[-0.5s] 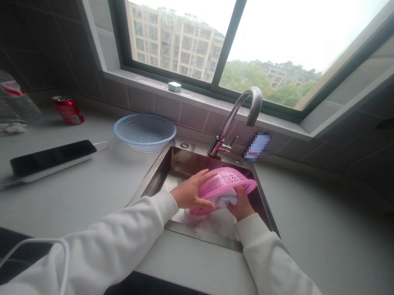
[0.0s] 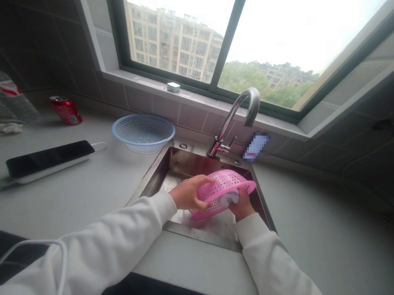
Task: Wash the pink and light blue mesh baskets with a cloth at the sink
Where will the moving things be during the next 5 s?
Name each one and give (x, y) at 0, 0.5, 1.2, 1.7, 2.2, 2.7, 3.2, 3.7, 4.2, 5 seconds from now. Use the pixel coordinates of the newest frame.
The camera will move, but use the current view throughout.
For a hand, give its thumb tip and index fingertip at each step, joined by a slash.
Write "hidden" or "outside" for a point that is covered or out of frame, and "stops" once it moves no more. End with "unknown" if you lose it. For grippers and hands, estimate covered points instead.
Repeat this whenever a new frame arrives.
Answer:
white cloth: (229, 198) (232, 196) (222, 203) (222, 202) (226, 198) (232, 197) (225, 202) (218, 206) stops
right hand: (228, 182)/(219, 182) (231, 179)/(220, 182) (218, 192)/(218, 187) (224, 182)/(218, 179) (228, 180)/(220, 179) (233, 178)/(224, 178) (231, 185)/(222, 180) (222, 185)/(221, 181) unknown

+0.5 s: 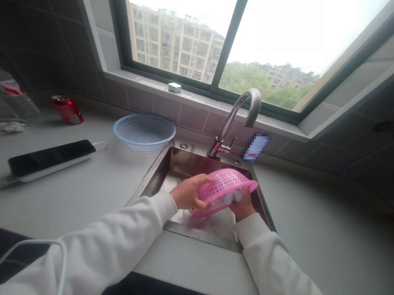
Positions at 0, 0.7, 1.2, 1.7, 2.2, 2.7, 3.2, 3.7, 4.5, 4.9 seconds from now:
white cloth: (233, 197) (222, 203) (222, 202) (226, 198) (232, 197) (225, 202) (218, 206) stops
right hand: (231, 180)/(220, 183) (219, 192)/(218, 187) (224, 183)/(219, 180) (228, 181)/(220, 179) (233, 178)/(224, 179) (231, 185)/(223, 181) (222, 186)/(221, 182) unknown

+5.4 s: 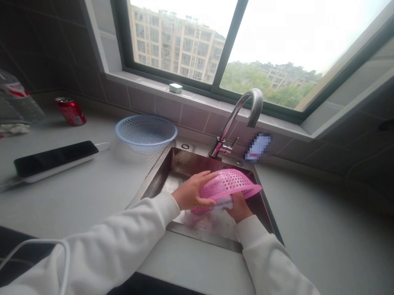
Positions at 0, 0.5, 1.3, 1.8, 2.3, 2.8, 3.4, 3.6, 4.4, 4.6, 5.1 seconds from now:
white cloth: (224, 204) (229, 202) (223, 207) (229, 200) (235, 199) (234, 200) (223, 206) (236, 200) (225, 205) (229, 202) (222, 208)
left hand: (214, 208)/(218, 175) (209, 209)/(221, 181) (208, 209)/(220, 184) (214, 208)/(220, 178) (209, 207)/(222, 183) stops

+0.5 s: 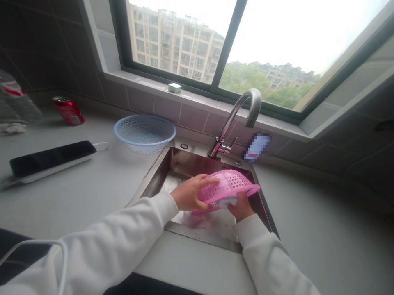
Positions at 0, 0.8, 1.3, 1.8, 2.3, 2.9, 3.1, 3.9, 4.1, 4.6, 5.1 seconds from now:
white cloth: (227, 202) (221, 207) (227, 200) (234, 199) (233, 200) (221, 206) (234, 200) (223, 204) (228, 202) (220, 207) (222, 208)
right hand: (231, 183)/(224, 180) (229, 182)/(223, 178) (234, 183)/(227, 178) (242, 179)/(227, 177) (242, 179)/(226, 177) (225, 184)/(220, 180) (237, 179)/(224, 176) (228, 188)/(225, 181) (235, 183)/(226, 180) (227, 180)/(218, 177) (228, 187)/(219, 180)

